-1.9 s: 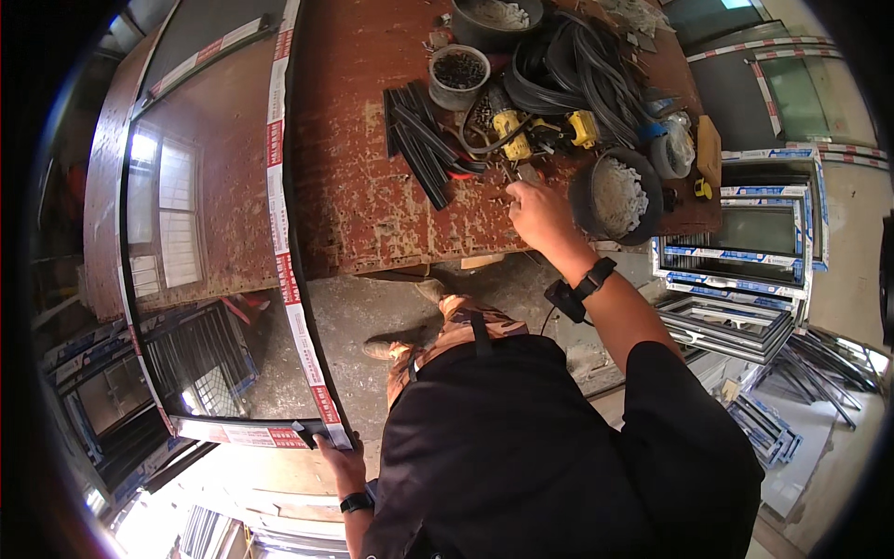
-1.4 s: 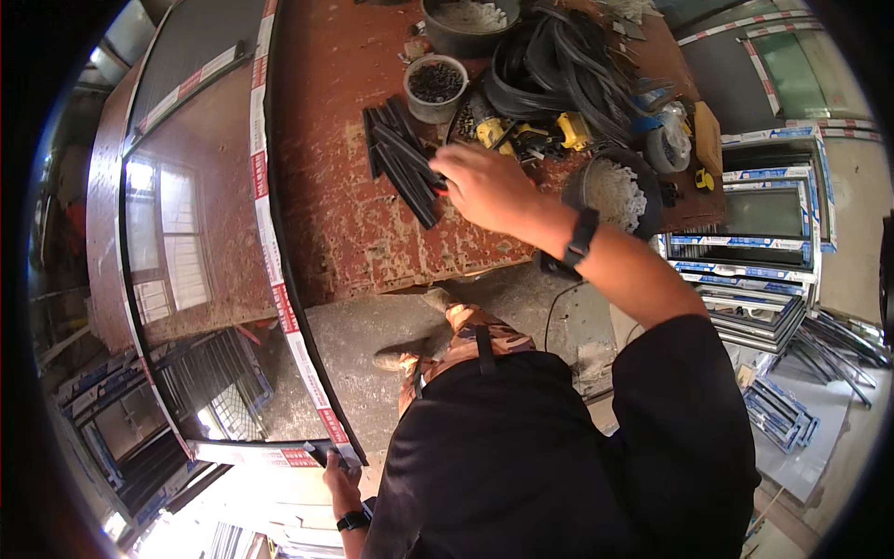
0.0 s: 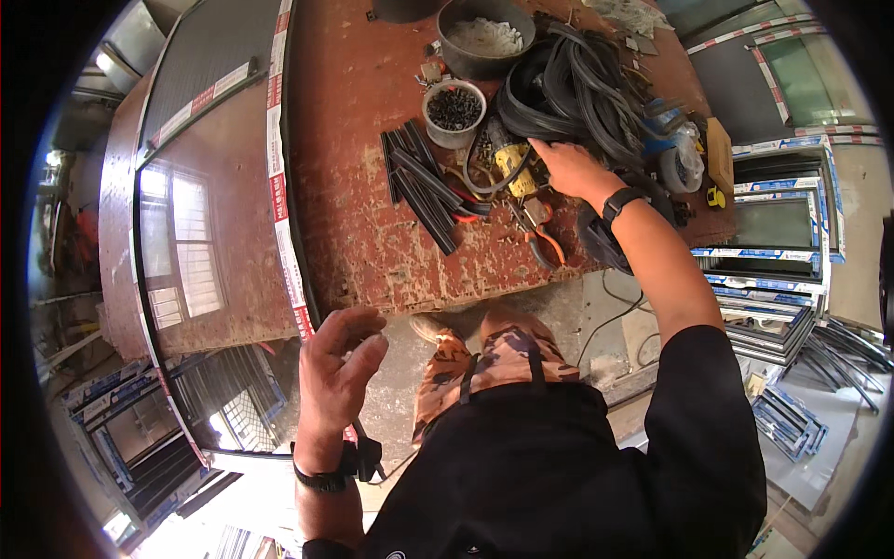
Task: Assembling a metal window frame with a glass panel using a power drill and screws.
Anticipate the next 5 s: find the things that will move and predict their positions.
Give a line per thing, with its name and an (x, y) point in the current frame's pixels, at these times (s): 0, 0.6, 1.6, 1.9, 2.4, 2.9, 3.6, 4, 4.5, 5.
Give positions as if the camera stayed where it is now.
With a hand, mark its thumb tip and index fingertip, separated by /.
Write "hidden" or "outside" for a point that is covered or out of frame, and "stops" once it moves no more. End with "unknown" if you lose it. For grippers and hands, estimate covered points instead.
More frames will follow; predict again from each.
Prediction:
yellow cordless drill: (528, 164) (545, 164) (684, 84) (733, 115) (741, 236) (671, 258) (660, 219) (697, 232) (681, 248) (568, 446)
small dark screw: hidden hidden hidden hidden hidden (510, 157) (550, 180) (509, 177) (372, 308) (280, 434)
left hand: (376, 340)/(372, 316) (454, 125)/(455, 109) (437, 119)/(433, 112) (441, 121)/(434, 116) (433, 108)/(428, 96) (506, 156)/(516, 165) (558, 187)/(537, 193) (495, 172)/(511, 175) (367, 319)/(357, 297) (280, 433)/(286, 427)
right hand: (558, 168)/(532, 135) (558, 178)/(543, 124) (684, 58)/(652, 34) (717, 108)/(699, 94) (729, 238)/(731, 229) (657, 266)/(666, 251) (644, 235)/(648, 226) (682, 244)/(682, 233) (668, 278)/(660, 271) (570, 464)/(546, 448)

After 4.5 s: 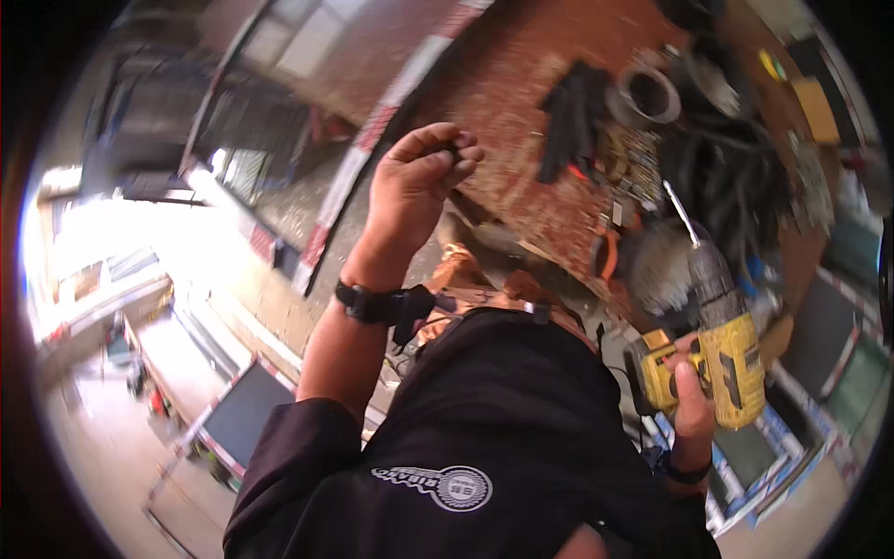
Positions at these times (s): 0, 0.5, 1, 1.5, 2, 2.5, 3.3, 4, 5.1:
yellow cordless drill: (712, 356) (543, 394) (202, 287) (217, 274) (106, 288) (55, 237) (88, 208) (102, 183) (128, 142)
small dark screw: (455, 148) (265, 187) (206, 235) (137, 314) (125, 323) (95, 259) (110, 247) (122, 227) (149, 177)
left hand: (443, 151)/(453, 129) (267, 186)/(275, 187) (201, 226)/(209, 223) (126, 314)/(138, 306) (117, 325)/(129, 320) (89, 267)/(96, 259) (106, 258)/(108, 250) (119, 238)/(122, 221) (192, 171)/(194, 155)
right hand: (683, 368)/(683, 356) (509, 419)/(506, 383) (227, 343)/(230, 308) (252, 351)/(235, 236) (122, 339)/(123, 262) (63, 231)/(60, 249) (97, 219)/(97, 213) (115, 190)/(110, 194) (130, 151)/(138, 136)

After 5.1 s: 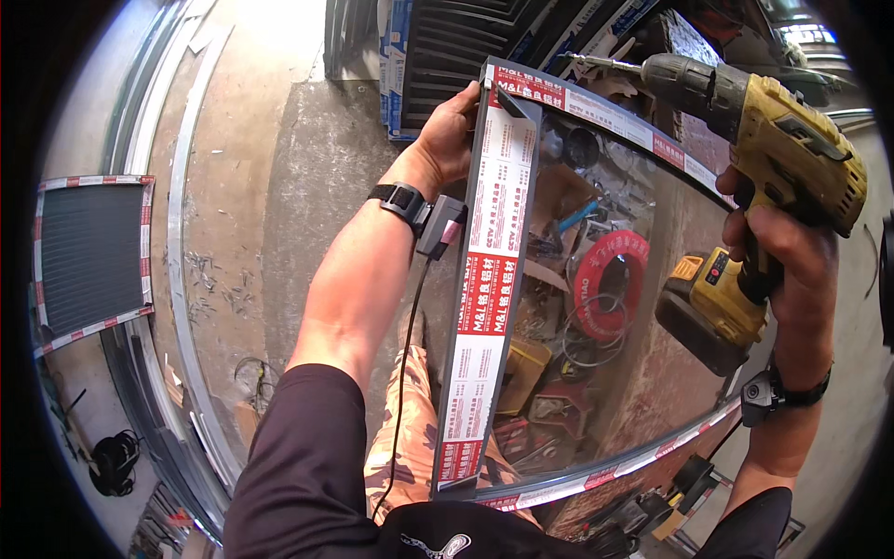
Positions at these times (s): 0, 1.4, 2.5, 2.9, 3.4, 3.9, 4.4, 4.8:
yellow cordless drill: (775, 175) (717, 89) (709, 107) (718, 110) (706, 112) (681, 100) (673, 89) (671, 87)
small dark screw: (566, 56) (522, 78) (524, 72) (529, 62) (529, 69) (507, 76) (503, 84) (503, 86)
left hand: (472, 83)/(518, 94) (513, 129)/(505, 72) (486, 78)/(515, 73) (502, 104)/(503, 88) (470, 111)/(483, 104) (510, 111)/(509, 69) stops
right hand: (769, 213)/(745, 163) (725, 135)/(709, 105) (714, 144)/(703, 110) (715, 149)/(699, 120) (695, 145)/(677, 109) (671, 137)/(654, 102) (674, 132)/(652, 85) (672, 117)/(658, 93)

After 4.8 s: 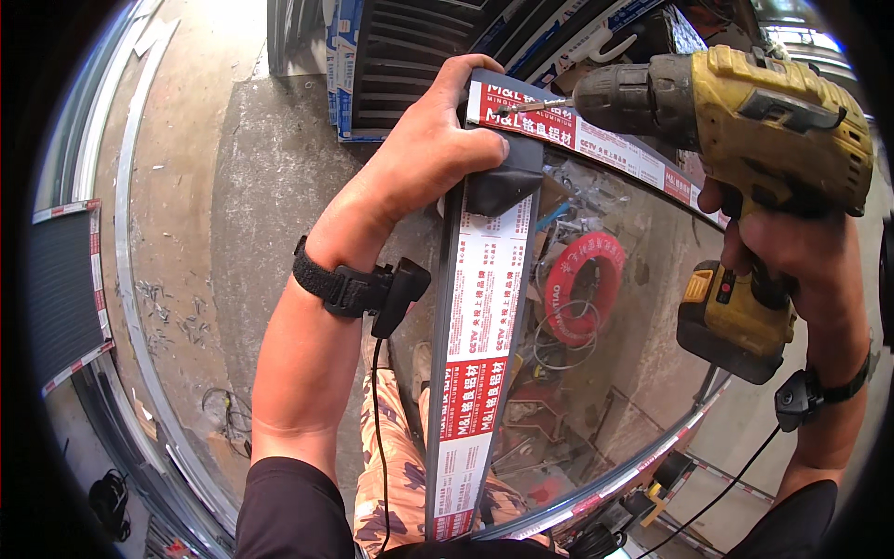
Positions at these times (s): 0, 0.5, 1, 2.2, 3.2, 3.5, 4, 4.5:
yellow cordless drill: (754, 161) (759, 151) (755, 147) (718, 506) outside outside outside outside
left hand: (500, 144)/(499, 74) (495, 148)/(499, 77) (495, 148)/(501, 77) (464, 103)/(475, 68) (425, 173)/(419, 135) (423, 265)/(417, 229) (407, 350)/(399, 334) (658, 401)/(653, 385)
right hand: (758, 219)/(724, 153) (756, 216)/(726, 173) (750, 212)/(727, 185) (692, 531)/(702, 496) outside outside outside outside

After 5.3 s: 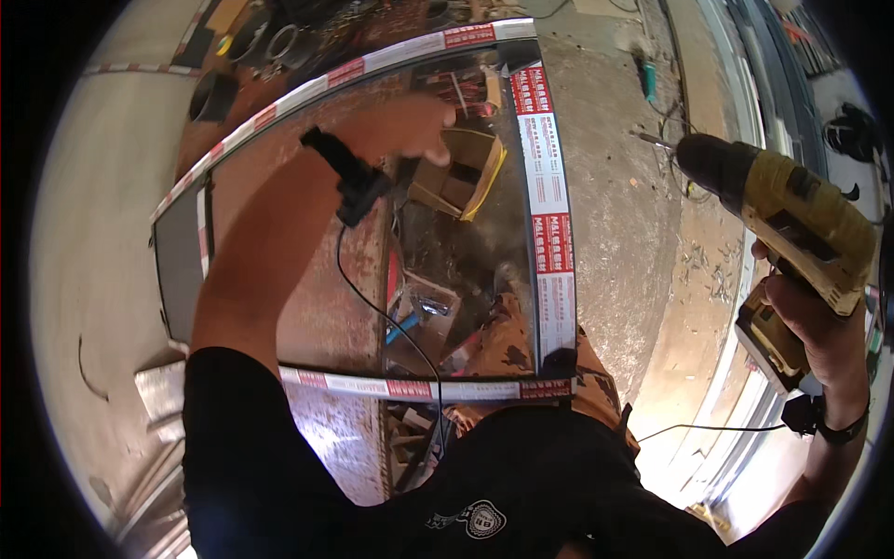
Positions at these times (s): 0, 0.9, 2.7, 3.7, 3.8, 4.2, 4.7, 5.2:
yellow cordless drill: (789, 238) (653, 184) (719, 218) (689, 249) (692, 243) (691, 243) (692, 244) (695, 234)
small dark screw: hidden hidden hidden (626, 125) (634, 126) (636, 128) (643, 134) (644, 128)
left hand: (434, 152)/(438, 123) (472, 91)/(480, 88) (549, 35)/(564, 59) (492, 39)/(524, 13) (481, 36)/(536, 27) (482, 44)/(532, 38) (531, 24)/(516, 18) (518, 28)/(501, 16)
right hand: (779, 285)/(782, 218) (629, 230)/(632, 174) (690, 246)/(700, 206) (662, 262)/(666, 244) (672, 253)/(678, 237) (666, 254)/(674, 238) (679, 252)/(682, 240) (677, 244)/(683, 230)

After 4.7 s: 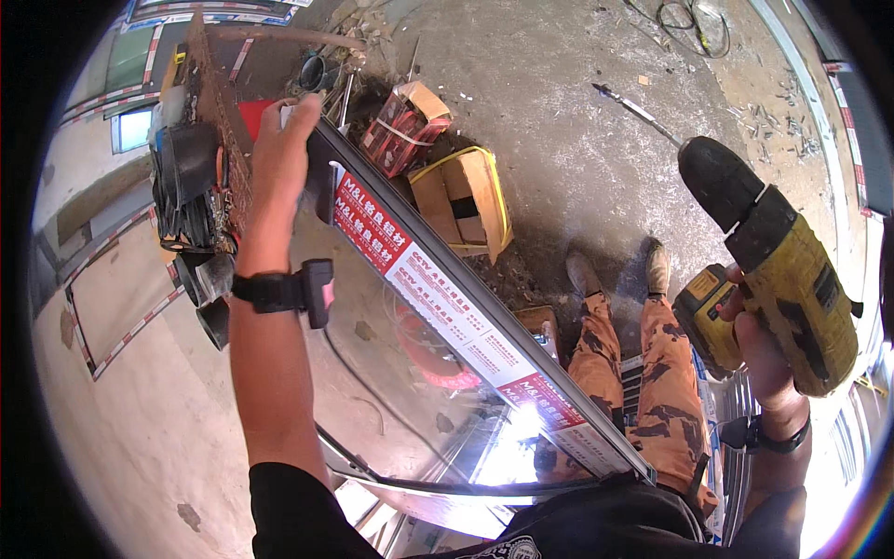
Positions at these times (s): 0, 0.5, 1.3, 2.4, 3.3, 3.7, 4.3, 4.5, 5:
yellow cordless drill: (775, 279) (776, 270) hidden (218, 55) (175, 117) (174, 159) (282, 82) (489, 131) hidden
small dark screw: (599, 88) (590, 81) outside (272, 159) (272, 172) (255, 197) hidden hidden hidden
left hand: (304, 106)/(301, 99) (312, 109)/(294, 108) (349, 83)/(317, 95) (296, 108)/(309, 124) (289, 112)/(305, 125) (291, 109)/(307, 122) (313, 115)/(307, 120) (343, 234)/(297, 221) (570, 458)/(539, 473)

